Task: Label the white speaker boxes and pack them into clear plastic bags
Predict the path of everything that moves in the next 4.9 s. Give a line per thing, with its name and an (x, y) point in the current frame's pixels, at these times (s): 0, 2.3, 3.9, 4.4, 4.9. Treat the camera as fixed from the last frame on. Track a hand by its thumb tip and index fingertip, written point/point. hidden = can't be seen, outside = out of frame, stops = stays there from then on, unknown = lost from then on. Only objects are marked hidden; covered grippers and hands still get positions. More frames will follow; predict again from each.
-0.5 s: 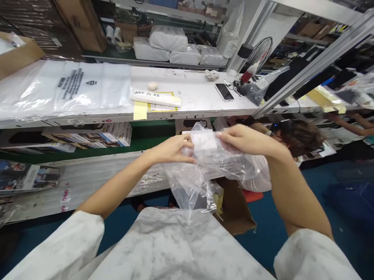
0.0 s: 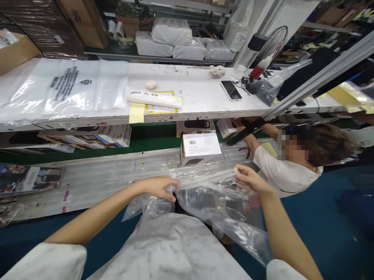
clear plastic bag: (213, 208) (187, 192) outside outside outside
white Thunder Trail Pro speaker box: (200, 149) (189, 182) outside outside outside
left hand: (179, 205)/(178, 199) (175, 157)/(174, 158) unknown
right hand: (240, 175)/(242, 177) (197, 158)/(194, 157) outside unknown

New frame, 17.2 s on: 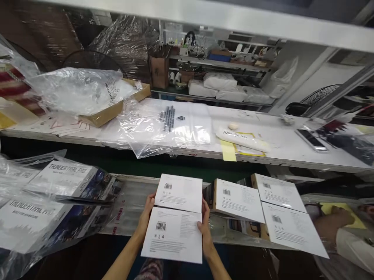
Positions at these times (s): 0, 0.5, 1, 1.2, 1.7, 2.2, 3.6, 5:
white speaker box: (179, 193) (181, 184) (187, 180) stops
white speaker box: (173, 235) (177, 226) (175, 214) stops
yellow sticker sheet: (228, 150) (228, 150) (228, 150) (228, 150) (226, 149) (238, 190) (162, 201) (151, 197)
long white label packet with handwriting: (243, 139) (243, 139) (243, 139) (243, 139) (244, 137) (254, 138) stops
left hand: (157, 195)/(159, 190) (162, 190)/(162, 183) (160, 179)/(165, 180) (165, 173)/(162, 182) (221, 155)/(231, 157) (236, 212)/(242, 200) (167, 186)/(170, 186) (155, 182)/(156, 181)
right hand: (200, 217)/(202, 195) (204, 206)/(203, 187) (195, 199)/(198, 183) (221, 204)/(213, 195) (253, 143)/(252, 134) (239, 173)/(232, 176) (173, 188)/(172, 188) (184, 179)/(183, 180)

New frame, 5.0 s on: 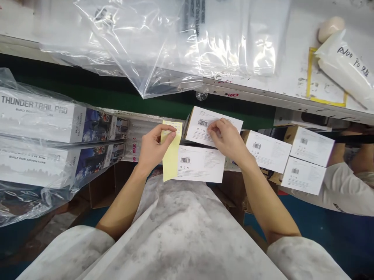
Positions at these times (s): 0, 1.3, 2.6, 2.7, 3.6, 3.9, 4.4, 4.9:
yellow sticker sheet: (171, 150) (179, 179) (183, 181) (192, 178) (268, 184) (262, 175) (257, 173) (277, 175)
left hand: (175, 134)/(175, 132) (183, 158)/(183, 155) (185, 170)/(187, 167) (193, 171)/(196, 168) (264, 170)/(260, 170) (256, 156)/(252, 156) (253, 157)/(245, 157) (269, 160)/(262, 158)
right hand: (210, 130)/(209, 132) (189, 159)/(185, 160) (199, 169)/(198, 169) (200, 174)/(196, 174) (269, 174)/(267, 175) (279, 163)/(277, 165) (264, 152)/(260, 154) (285, 163)/(283, 164)

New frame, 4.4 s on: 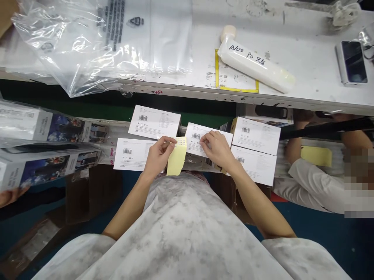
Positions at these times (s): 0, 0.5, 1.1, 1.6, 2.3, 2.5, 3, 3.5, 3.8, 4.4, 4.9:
yellow sticker sheet: (176, 156) (189, 156) (221, 171) (229, 183) (219, 157) (219, 156) (234, 158) (233, 171) (231, 162) (221, 151) (220, 153)
left hand: (176, 143)/(176, 145) (188, 145)/(190, 145) (226, 158)/(223, 155) (237, 163)/(237, 159) (222, 145)/(218, 140) (222, 146)/(219, 141) (229, 151)/(230, 154) (233, 155)/(237, 155) (225, 145)/(228, 144) (213, 140)/(215, 141) (215, 141)/(215, 141)
right hand: (202, 142)/(201, 144) (201, 146)/(200, 147) (230, 163)/(227, 163) (241, 165)/(237, 167) (250, 166)/(248, 170) (249, 165)/(247, 169) (253, 161)/(251, 162) (241, 158)/(237, 160) (255, 149)/(253, 150) (255, 136)/(252, 138) (263, 125)/(264, 126)

